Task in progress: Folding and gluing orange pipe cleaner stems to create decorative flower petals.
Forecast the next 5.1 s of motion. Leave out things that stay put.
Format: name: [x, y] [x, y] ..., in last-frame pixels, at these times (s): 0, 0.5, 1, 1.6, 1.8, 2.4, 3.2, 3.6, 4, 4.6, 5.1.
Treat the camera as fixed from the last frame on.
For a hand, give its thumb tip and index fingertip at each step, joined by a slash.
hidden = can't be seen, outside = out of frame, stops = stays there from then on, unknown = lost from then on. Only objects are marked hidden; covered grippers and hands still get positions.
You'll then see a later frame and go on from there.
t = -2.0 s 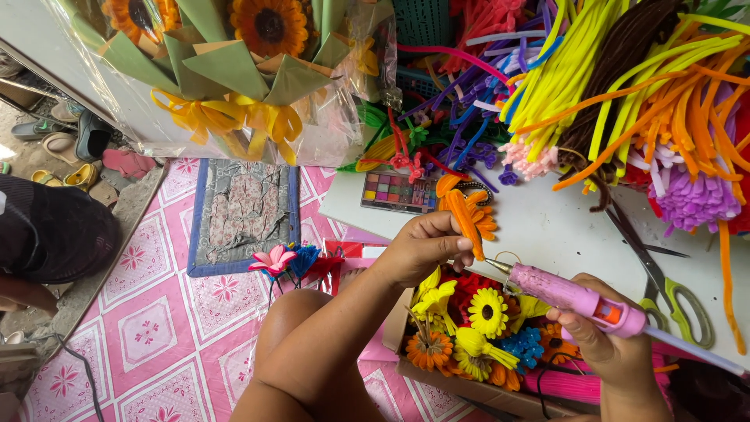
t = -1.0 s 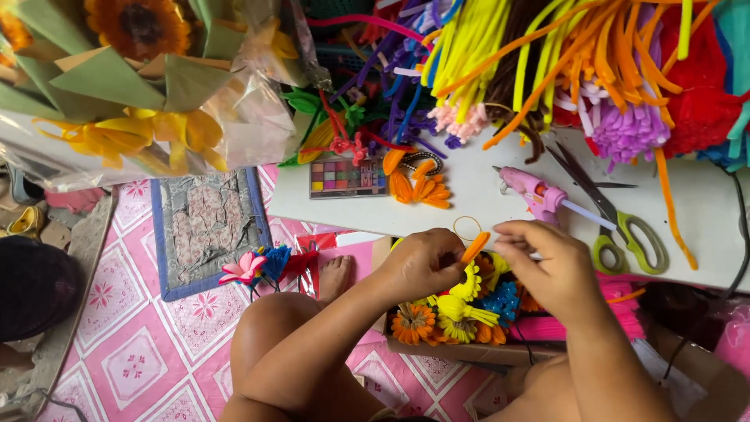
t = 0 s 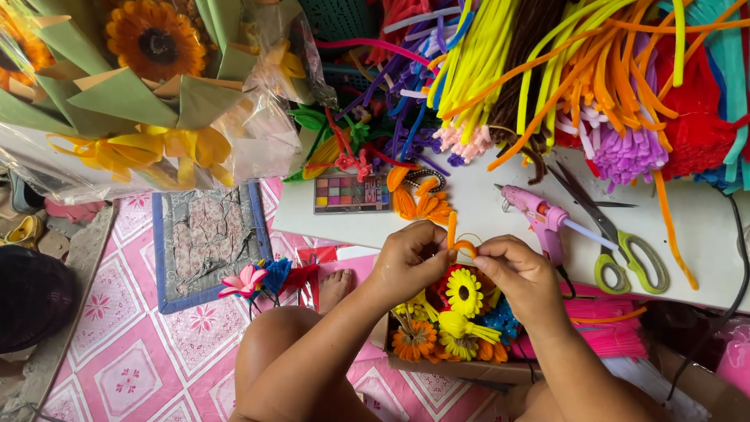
orange pipe cleaner petal: [458, 240] [465, 241] [464, 236] [472, 238] [479, 237] [490, 254] [499, 272] [500, 273] [502, 265] [493, 260] [495, 256]
left hand: [450, 256]/[446, 255] [460, 257]/[454, 258] [460, 247]/[456, 251] [470, 251]/[468, 249] [471, 256]/[469, 252] [478, 269]/[479, 270] [482, 283]/[483, 289] [481, 285]/[483, 287] [482, 284]/[484, 281] [474, 277]/[469, 279] [476, 281]/[477, 287]
right hand: [477, 261]/[479, 258] [477, 258]/[474, 267] [472, 257]/[471, 269] [476, 258]/[475, 273] [479, 257]/[486, 272] [476, 279]/[482, 282] [507, 288]/[501, 278] [510, 289]/[506, 277] [512, 276]/[508, 264] [498, 274]/[500, 263] [496, 278]/[486, 264]

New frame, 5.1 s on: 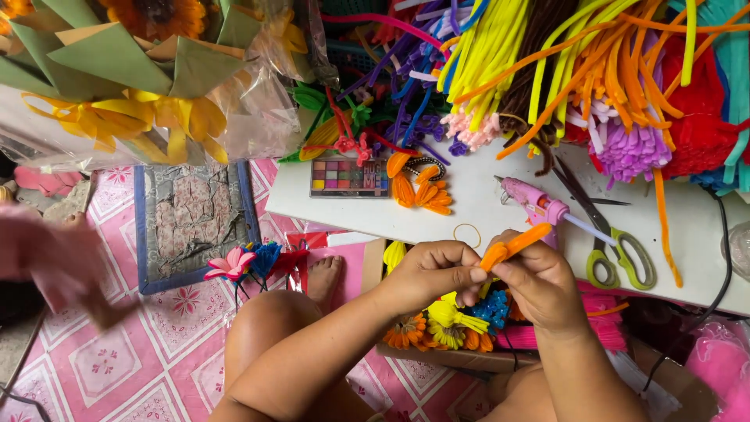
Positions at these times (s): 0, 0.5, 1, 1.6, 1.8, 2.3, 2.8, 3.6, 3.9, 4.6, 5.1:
pink hot glue gun: [536, 203] [536, 203] [543, 205] [542, 266] [541, 265] [545, 268] [540, 196] stops
orange pipe cleaner petal: [499, 251] [487, 249] [470, 235] [438, 214] [440, 213] [440, 212] [456, 225] [482, 246] [479, 240] [471, 236] [472, 233]
left hand: [480, 275]/[480, 281] [474, 271]/[470, 269] [460, 255]/[459, 254] [430, 234]/[432, 234] [433, 233]/[432, 235] [432, 234]/[432, 235] [446, 239]/[443, 240] [454, 258]/[456, 253] [454, 252]/[453, 247] [459, 251]/[455, 251] [465, 249]/[461, 251]
right hand: [499, 272]/[490, 258] [484, 268]/[484, 267] [532, 233]/[546, 234] [521, 291]/[522, 264] [519, 288]/[525, 264] [521, 289]/[528, 267] [530, 218]/[536, 218] [525, 249]/[522, 237] [526, 247]/[525, 232] [478, 250]/[481, 254] [476, 247]/[479, 258]

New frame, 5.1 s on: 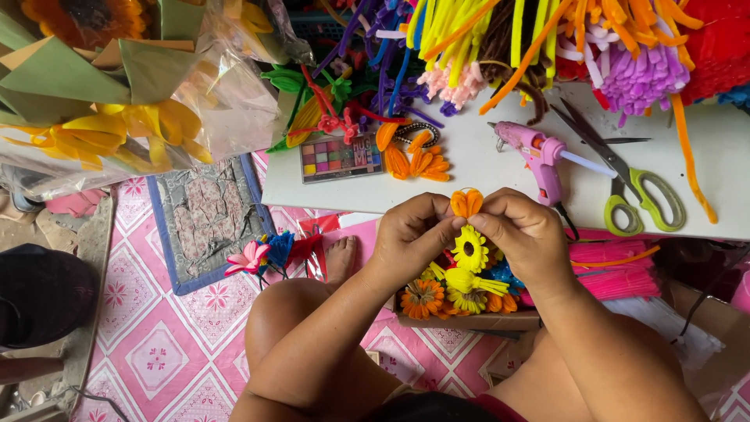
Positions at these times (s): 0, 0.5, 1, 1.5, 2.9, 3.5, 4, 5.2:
orange pipe cleaner petal: [466, 204] [470, 207] [478, 204] [486, 214] [491, 228] [493, 228] [497, 241] [485, 234]
left hand: [459, 222]/[456, 225] [462, 221]/[455, 228] [469, 221]/[466, 223] [474, 236]/[471, 236] [479, 248]/[474, 243] [470, 243]/[479, 252] [470, 250]/[475, 268] [455, 246]/[465, 263]
right hand: [472, 218]/[477, 229] [475, 219]/[481, 230] [479, 220]/[485, 231] [476, 239]/[504, 250] [484, 212]/[477, 216] [522, 229]/[504, 210] [519, 233]/[499, 222] [500, 250]/[499, 236]

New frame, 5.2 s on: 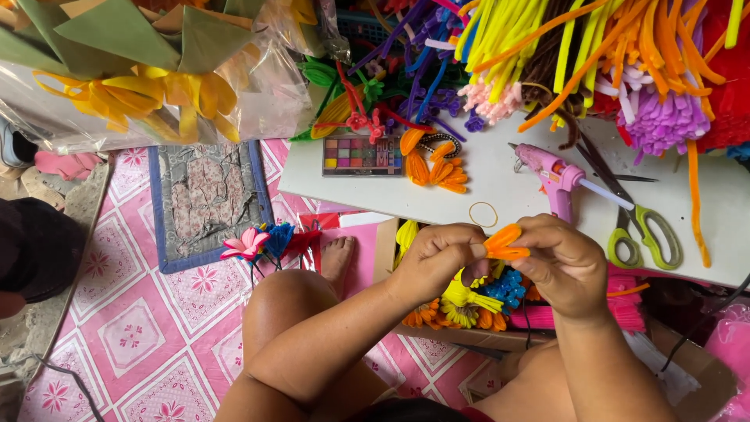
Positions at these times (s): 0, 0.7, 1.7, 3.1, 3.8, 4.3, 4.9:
orange pipe cleaner petal: [505, 244] [513, 265] [511, 263] [498, 261] [461, 281] [420, 208] [455, 206]
left hand: [475, 252]/[483, 269] [485, 269]/[480, 286] [475, 271]/[484, 284] [481, 266]/[475, 273] [437, 278]/[436, 282] [399, 220]/[402, 214] [411, 198]/[417, 188]
right hand: [517, 261]/[517, 248] [535, 262]/[516, 241] [548, 255]/[521, 227] [502, 251]/[500, 241] [479, 284]/[487, 291] [623, 329]/[623, 338] [650, 391]/[625, 378]

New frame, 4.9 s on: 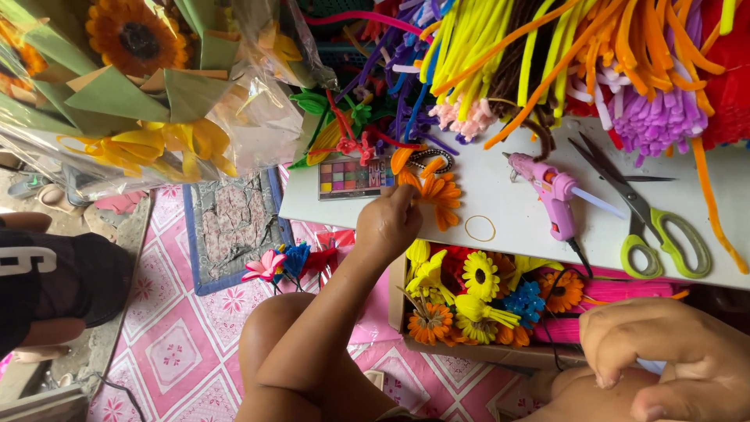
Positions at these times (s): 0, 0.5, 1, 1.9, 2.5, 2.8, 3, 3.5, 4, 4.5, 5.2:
folded orange pipe cleaner piece: [431, 169] [420, 164] [403, 175] [401, 184] [394, 189] [394, 189] [394, 189] [396, 190] [385, 157] stops
left hand: [411, 209]/[415, 199] [417, 188]/[424, 171] [421, 209]/[416, 190] [402, 212]/[403, 201] [383, 187]/[388, 170] [366, 175]/[368, 168] [403, 185]/[405, 180] [392, 201]/[389, 183] [376, 179]/[372, 144] [470, 248]/[472, 236] [439, 233]/[442, 223]

